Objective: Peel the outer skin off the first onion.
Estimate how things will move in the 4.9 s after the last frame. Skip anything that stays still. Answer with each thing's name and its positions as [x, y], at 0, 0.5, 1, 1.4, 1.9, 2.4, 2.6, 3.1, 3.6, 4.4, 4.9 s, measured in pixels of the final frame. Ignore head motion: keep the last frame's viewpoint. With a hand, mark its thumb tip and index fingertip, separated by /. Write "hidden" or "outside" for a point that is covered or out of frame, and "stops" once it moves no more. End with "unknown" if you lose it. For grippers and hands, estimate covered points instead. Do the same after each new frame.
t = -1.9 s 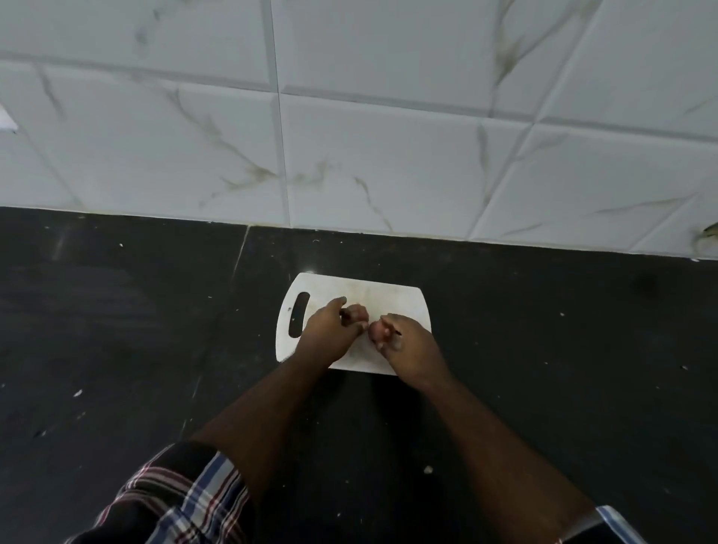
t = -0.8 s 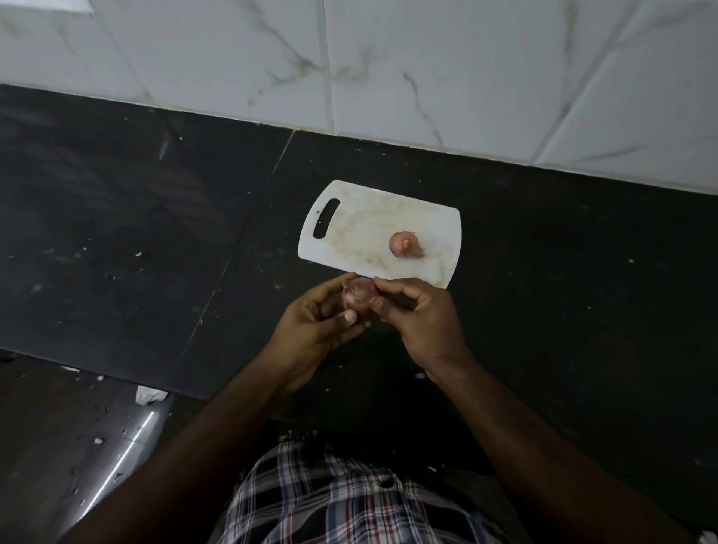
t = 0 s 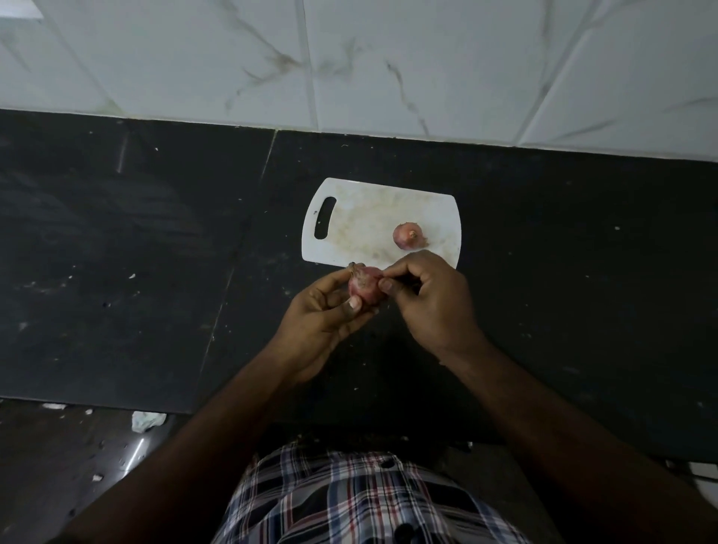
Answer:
small red onion: [366, 285] [370, 284] [364, 275] [369, 302] [372, 312] [359, 312] [360, 310] [364, 309] [363, 296] [359, 304] [367, 308]
left hand: [360, 302]/[364, 272] [363, 300]/[365, 269] [356, 292]/[358, 265] [370, 321]/[372, 284] [368, 321]/[374, 288] [340, 312]/[361, 290] [344, 309]/[361, 286] [362, 316]/[369, 285] [357, 300]/[366, 277] [357, 309]/[364, 281] [366, 316]/[363, 290]
right hand: [384, 281]/[386, 275] [387, 280]/[382, 264] [407, 297]/[399, 290] [373, 297]/[374, 277] [389, 290]/[384, 291] [421, 311]/[406, 298] [398, 309]/[394, 282] [370, 297]/[373, 291] [368, 316]/[378, 276] [367, 303]/[366, 277] [378, 300]/[375, 292]

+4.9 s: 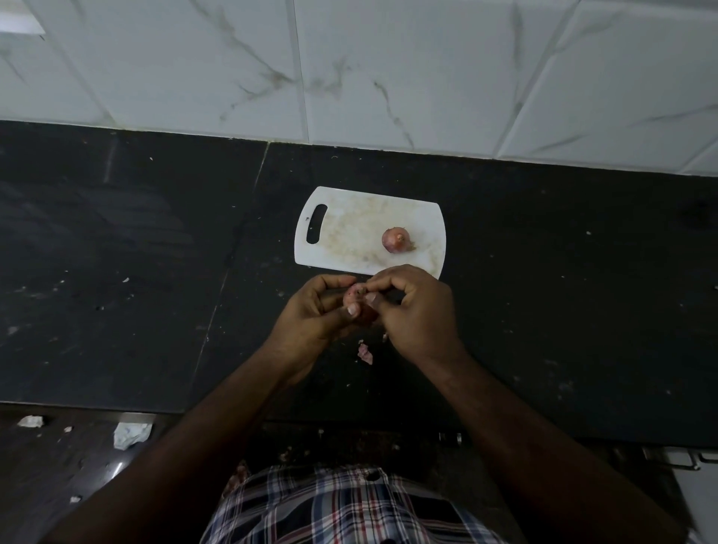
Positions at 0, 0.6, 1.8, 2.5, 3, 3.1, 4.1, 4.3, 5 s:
left hand: [358, 309]/[355, 286] [344, 304]/[357, 279] [355, 314]/[360, 281] [351, 318]/[351, 284] [350, 314]/[352, 279] [352, 314]/[351, 282] [358, 329]/[361, 283] [362, 322]/[360, 271] [362, 326]/[358, 284]
right hand: [369, 294]/[366, 287] [380, 290]/[366, 263] [390, 283]/[384, 279] [413, 302]/[401, 292] [374, 310]/[370, 290] [375, 305]/[374, 298] [376, 285]/[369, 287] [356, 294]/[361, 280] [373, 297]/[369, 286]

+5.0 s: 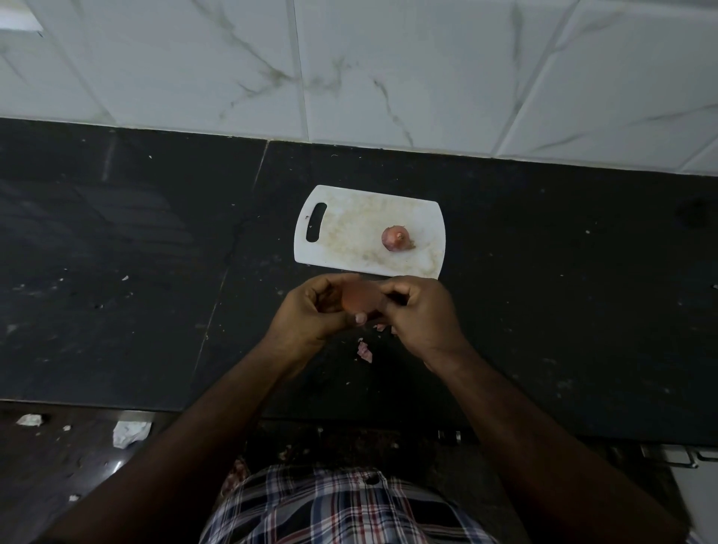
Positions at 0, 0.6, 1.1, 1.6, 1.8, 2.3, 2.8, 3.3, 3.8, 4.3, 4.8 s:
left hand: [361, 324]/[358, 282] [366, 320]/[358, 285] [345, 305]/[347, 277] [362, 317]/[354, 285] [360, 321]/[355, 285] [361, 321]/[357, 286] [366, 322]/[362, 285] [353, 325]/[359, 288] [365, 316]/[360, 282] [368, 318]/[355, 279] [358, 314]/[348, 279]
right hand: [373, 295]/[368, 284] [378, 296]/[370, 276] [402, 307]/[390, 295] [370, 294]/[363, 276] [371, 295]/[365, 277] [369, 292]/[364, 276] [380, 281]/[372, 264] [393, 281]/[381, 263] [376, 291]/[366, 271] [375, 292]/[368, 276] [392, 286]/[386, 275]

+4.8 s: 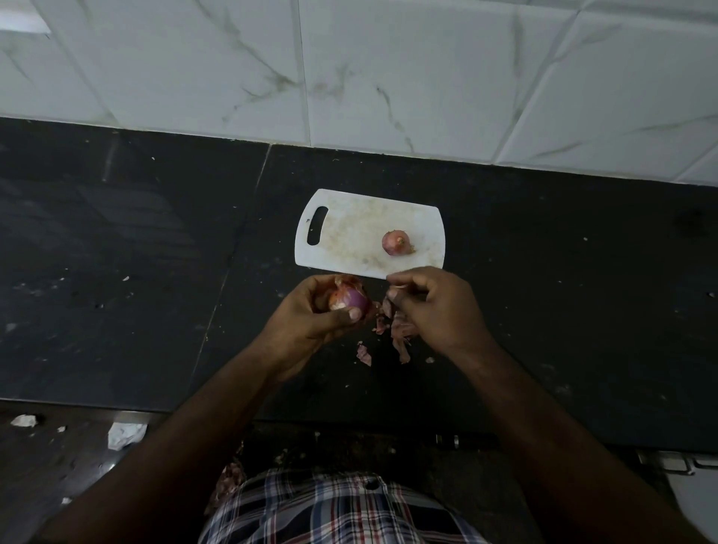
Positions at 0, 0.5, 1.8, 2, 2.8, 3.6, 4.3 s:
left hand: [359, 317]/[348, 283] [364, 320]/[351, 280] [362, 318]/[364, 284] [364, 320]/[368, 287] [368, 319]/[366, 283] [354, 311]/[369, 287] [345, 302]/[363, 279]
right hand: [392, 290]/[387, 279] [383, 285]/[372, 270] [370, 284]/[362, 263] [372, 284]/[366, 261] [374, 288]/[376, 260] [385, 282]/[382, 267] [405, 281]/[388, 272]

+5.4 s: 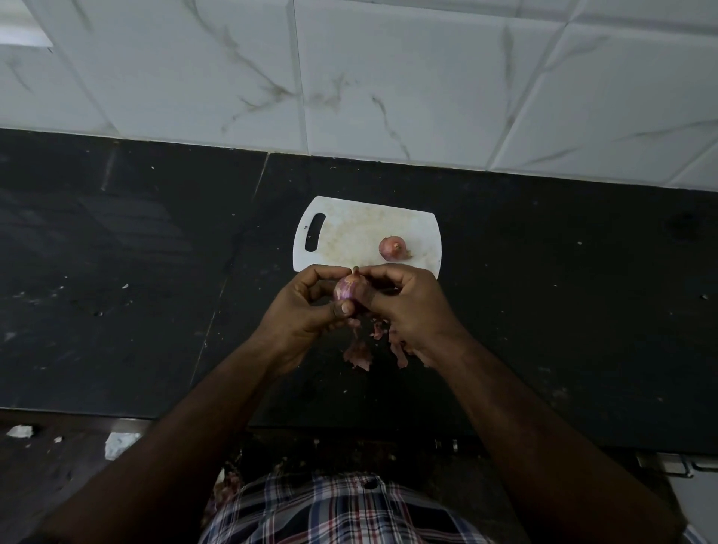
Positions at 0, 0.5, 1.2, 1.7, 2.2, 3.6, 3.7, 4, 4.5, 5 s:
small red onion: [352, 289] [350, 284] [349, 276] [356, 283] [352, 277] [344, 278] [344, 278] [344, 282] [361, 292] [370, 297]
left hand: [356, 307]/[351, 276] [343, 291]/[346, 271] [333, 275]/[351, 276] [344, 270]/[350, 278] [340, 270]/[352, 259] [346, 288]/[346, 267] [345, 287]/[344, 267] [346, 292]/[343, 266] [360, 308]/[365, 271] [370, 319]/[373, 276]
right hand: [353, 285]/[354, 269] [361, 284]/[359, 265] [375, 292]/[371, 267] [346, 307]/[357, 255] [355, 284]/[367, 268] [363, 292]/[358, 271] [372, 288]/[366, 270] [385, 294]/[381, 284] [384, 260]/[376, 266] [379, 262]/[373, 267]

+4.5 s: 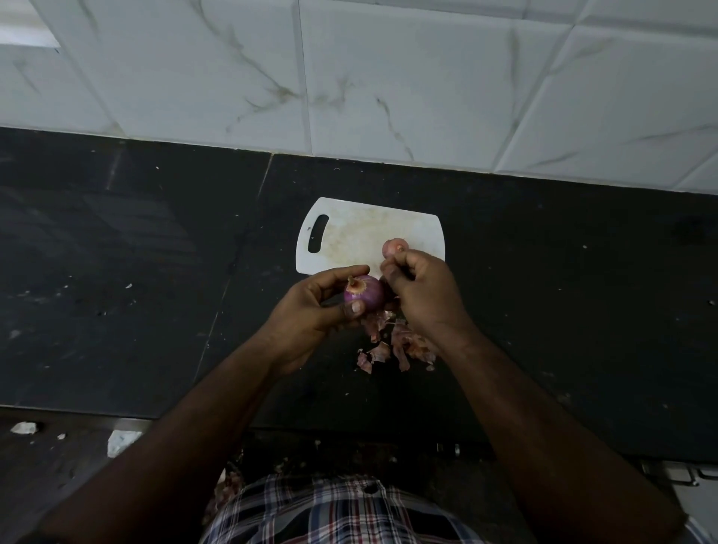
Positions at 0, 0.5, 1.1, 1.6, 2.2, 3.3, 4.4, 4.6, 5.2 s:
small red onion: [363, 295] [373, 300] [364, 297] [359, 285] [360, 290] [344, 283] [363, 303] stops
left hand: [363, 311]/[368, 273] [372, 322]/[376, 279] [361, 312]/[364, 275] [343, 281]/[363, 274] [351, 273]/[366, 281] [349, 295]/[342, 270] [366, 323]/[370, 284] [360, 324]/[368, 286] [372, 318]/[368, 286]
right hand: [388, 262]/[380, 269] [382, 264]/[376, 270] [382, 275]/[372, 272] [376, 287]/[374, 266] [358, 292]/[363, 258] [387, 291]/[383, 278] [378, 292]/[380, 295] [380, 286]/[376, 286] [379, 286]/[375, 268]

